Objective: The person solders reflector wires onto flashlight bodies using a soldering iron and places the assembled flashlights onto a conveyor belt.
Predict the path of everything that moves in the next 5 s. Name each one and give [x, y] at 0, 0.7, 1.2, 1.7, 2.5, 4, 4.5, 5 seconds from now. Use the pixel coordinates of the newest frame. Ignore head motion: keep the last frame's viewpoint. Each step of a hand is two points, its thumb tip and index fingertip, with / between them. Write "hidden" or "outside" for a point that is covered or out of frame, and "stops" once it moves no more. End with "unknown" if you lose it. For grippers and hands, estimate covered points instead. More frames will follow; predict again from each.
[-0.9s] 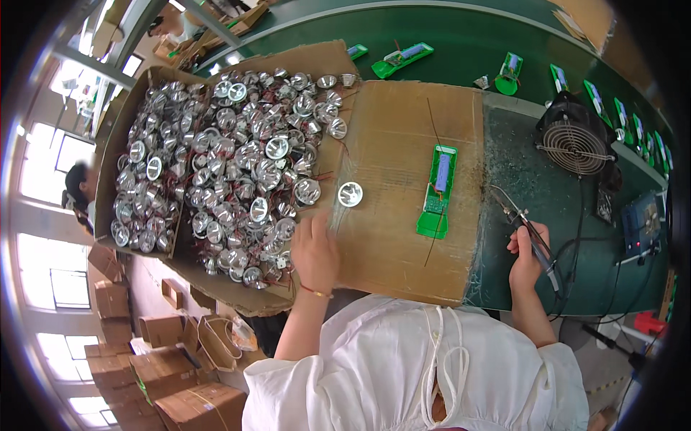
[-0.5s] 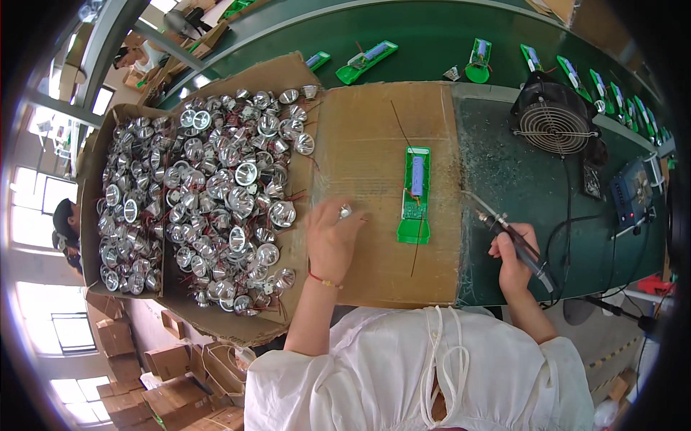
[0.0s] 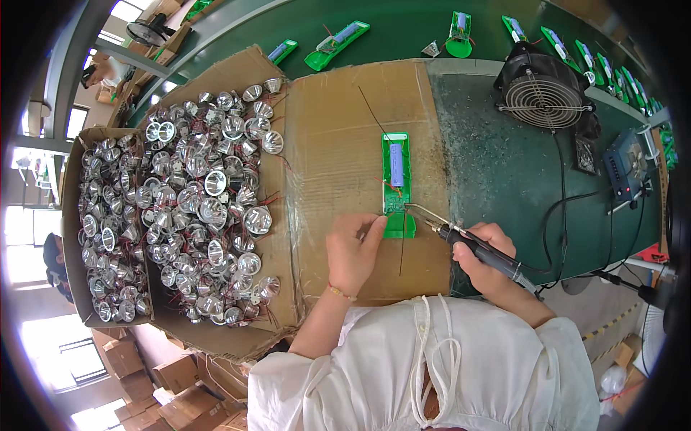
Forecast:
soldering iron: [480, 250] [479, 247] [475, 244] [483, 239] [505, 227] [482, 238] [472, 236] [477, 231]
green flashlight body with battery: [397, 184] [397, 184] [397, 184] [397, 184] [418, 56] [428, 19] stops
silver reflector with wires: [341, 219] [369, 231] [369, 227] [368, 224] [395, 93] [406, 42] stops
silver reflector with wires: [272, 142] [272, 142] [272, 142] [272, 142] [272, 142] hidden [361, 221] [363, 219]
left hand: [382, 219]/[376, 220] [386, 216]/[381, 220] [388, 214]/[382, 219] [387, 213]/[382, 220] [398, 73]/[389, 76] [358, 208]/[356, 201] [381, 208]/[377, 209] [382, 205]/[377, 208]
right hand: [456, 245]/[465, 234] [463, 241]/[471, 237] [455, 237]/[463, 233] [462, 228]/[468, 227] [484, 215]/[491, 213] [461, 231]/[470, 224] [447, 228]/[455, 223] [458, 223]/[466, 220]

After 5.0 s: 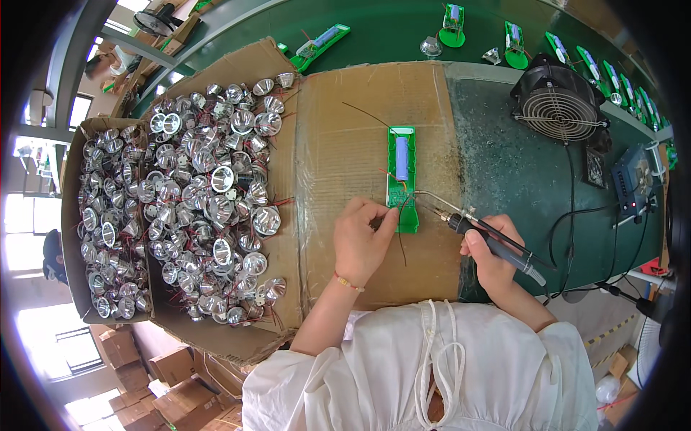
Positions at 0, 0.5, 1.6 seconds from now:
right hand: [469, 231]/[477, 228] [460, 231]/[469, 229] [480, 219]/[486, 217]

